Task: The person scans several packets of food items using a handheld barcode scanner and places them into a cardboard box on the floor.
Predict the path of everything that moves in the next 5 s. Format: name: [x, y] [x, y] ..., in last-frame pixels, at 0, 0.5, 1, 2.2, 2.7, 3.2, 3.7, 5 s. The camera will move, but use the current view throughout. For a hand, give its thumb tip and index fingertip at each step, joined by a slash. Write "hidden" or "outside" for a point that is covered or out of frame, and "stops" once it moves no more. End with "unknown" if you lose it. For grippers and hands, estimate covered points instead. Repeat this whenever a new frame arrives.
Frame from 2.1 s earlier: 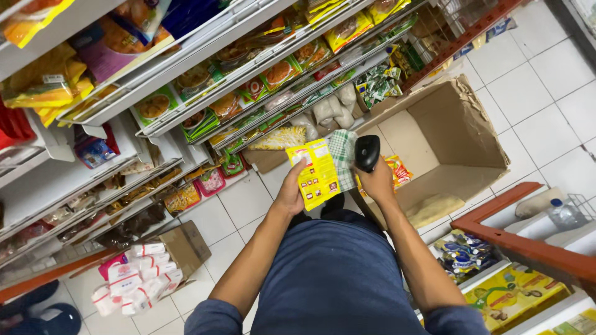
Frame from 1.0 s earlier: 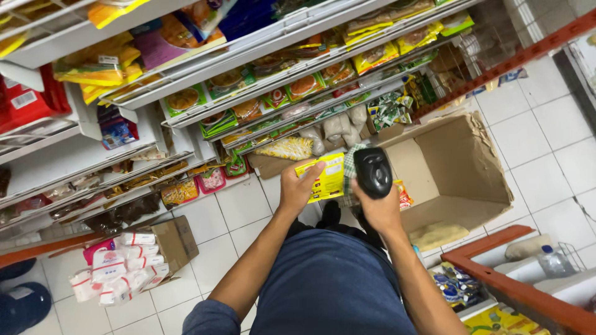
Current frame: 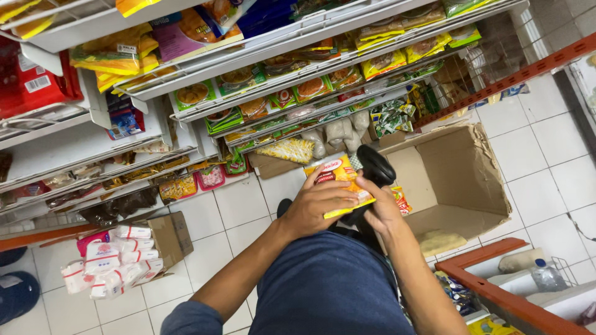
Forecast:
black handheld barcode scanner: [374, 167] [380, 158] [362, 139] outside outside [409, 118] [442, 224] [412, 203]
yellow Sasa seasoning packet: [339, 184] [331, 165] [310, 153] outside outside outside hidden hidden
left hand: [347, 216]/[353, 203] [315, 165]/[316, 158] [304, 166]/[295, 145] outside outside [367, 115]/[369, 106] [386, 226]/[386, 220] [400, 200]/[400, 196]
right hand: [360, 181]/[357, 173] [349, 175]/[356, 154] [332, 156]/[340, 141] outside outside [376, 124]/[388, 102] [425, 223]/[426, 225] [404, 209]/[408, 202]

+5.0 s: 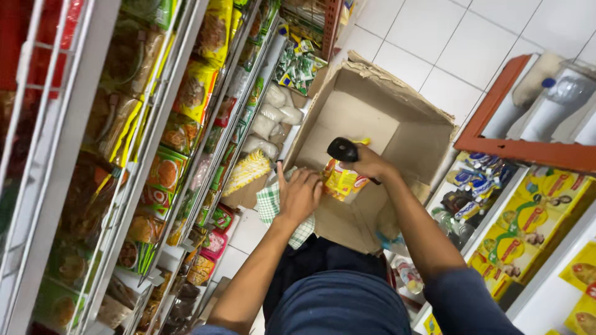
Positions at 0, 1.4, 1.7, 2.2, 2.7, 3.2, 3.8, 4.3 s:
black handheld barcode scanner: [345, 151] [306, 204] [278, 226] [272, 221] [234, 303] [226, 304] [248, 308] [268, 246]
yellow and red Sasa packet: [345, 179] [272, 261] [261, 281] [237, 264] [208, 287] [185, 327] [211, 311] [227, 299]
green and white checkered cloth: [281, 207] [281, 207] [281, 207] [261, 208] [211, 297] [203, 299] [228, 326] [248, 241]
left hand: [319, 184]/[318, 177] [260, 239]/[265, 228] [252, 254]/[254, 241] [241, 258]/[233, 246] [220, 283]/[223, 266] [182, 328]/[182, 306] [198, 289]/[209, 281] [218, 288]/[221, 269]
right hand: [341, 165]/[342, 151] [288, 226]/[291, 211] [269, 247]/[270, 234] [270, 237]/[273, 223] [244, 311]/[229, 295] [234, 316]/[220, 299] [251, 325]/[247, 307] [275, 253]/[270, 240]

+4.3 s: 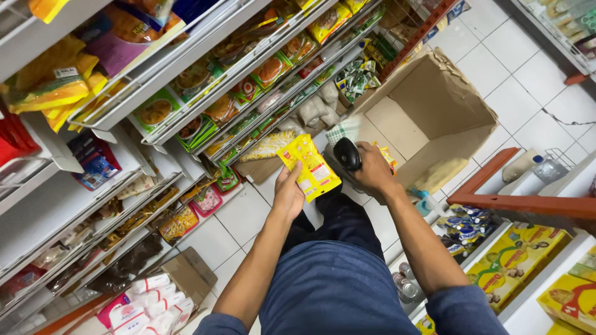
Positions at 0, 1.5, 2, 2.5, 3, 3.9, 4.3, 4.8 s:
black handheld barcode scanner: [347, 155] [343, 153] [359, 115] [346, 122] [343, 140] [313, 195] [322, 184] [324, 153]
yellow and red Sasa packet: [309, 167] [314, 155] [329, 141] [331, 141] [310, 136] [280, 150] [282, 165] [275, 175]
green and white checkered cloth: [342, 135] [342, 128] [370, 88] [350, 112] stops
large open cardboard box: [419, 126] [419, 126] [436, 115] [424, 99] stops
left hand: [298, 162]/[303, 152] [309, 154]/[311, 145] [323, 143]/[325, 135] [323, 144]/[324, 135] [303, 140]/[303, 131] [280, 162]/[280, 148] [285, 173]/[291, 161] [263, 174]/[267, 162]
right hand: [350, 164]/[351, 151] [345, 161]/[352, 145] [367, 123]/[368, 106] [349, 132]/[351, 116] [354, 159]/[349, 133] [310, 214]/[308, 194] [305, 199]/[314, 178] [313, 183]/[305, 162]

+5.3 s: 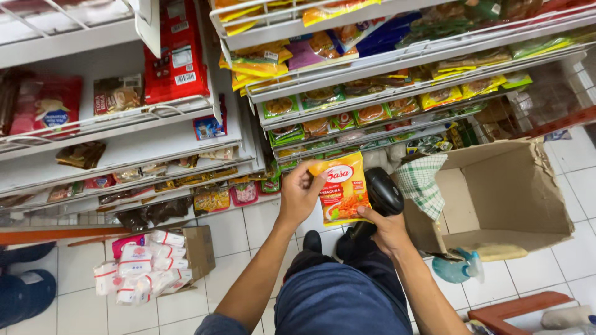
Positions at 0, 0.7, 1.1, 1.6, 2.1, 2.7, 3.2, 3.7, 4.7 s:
black handheld barcode scanner: [383, 192] [455, 135] [500, 61] outside outside outside outside [483, 131] [409, 233]
yellow and red Sasa packet: [342, 189] [364, 93] [414, 2] outside outside outside outside outside hidden
left hand: [325, 174]/[327, 170] [343, 118]/[311, 65] [369, 64]/[338, 26] [340, 26]/outside [388, 24]/outside [392, 19]/outside [384, 35]/outside [443, 123]/[447, 116] [439, 238]/[425, 230]
right hand: [359, 211]/[366, 185] [406, 136]/[420, 127] [429, 65]/[453, 47] outside outside outside [426, 23]/outside [449, 130]/[453, 114] [408, 246]/[412, 246]

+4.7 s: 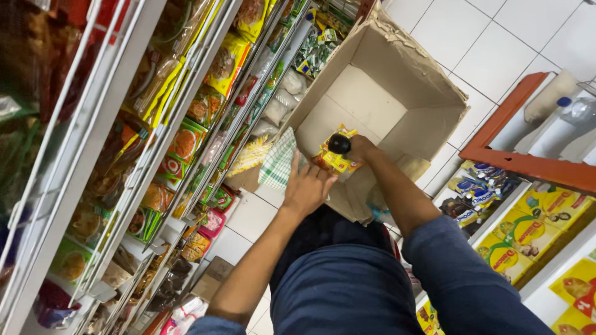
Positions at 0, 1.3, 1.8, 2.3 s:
black handheld barcode scanner: [339, 144] [353, 134] [370, 167] [371, 136]
yellow and orange Sasa packet: [337, 156] [347, 155] [312, 147] [319, 155]
left hand: [334, 179]/[322, 175] [327, 165]/[328, 162] [301, 142]/[301, 131] [291, 147]/[303, 138]
right hand: [344, 159]/[350, 152] [354, 151]/[354, 132] [354, 183]/[352, 165] [348, 154]/[355, 131]

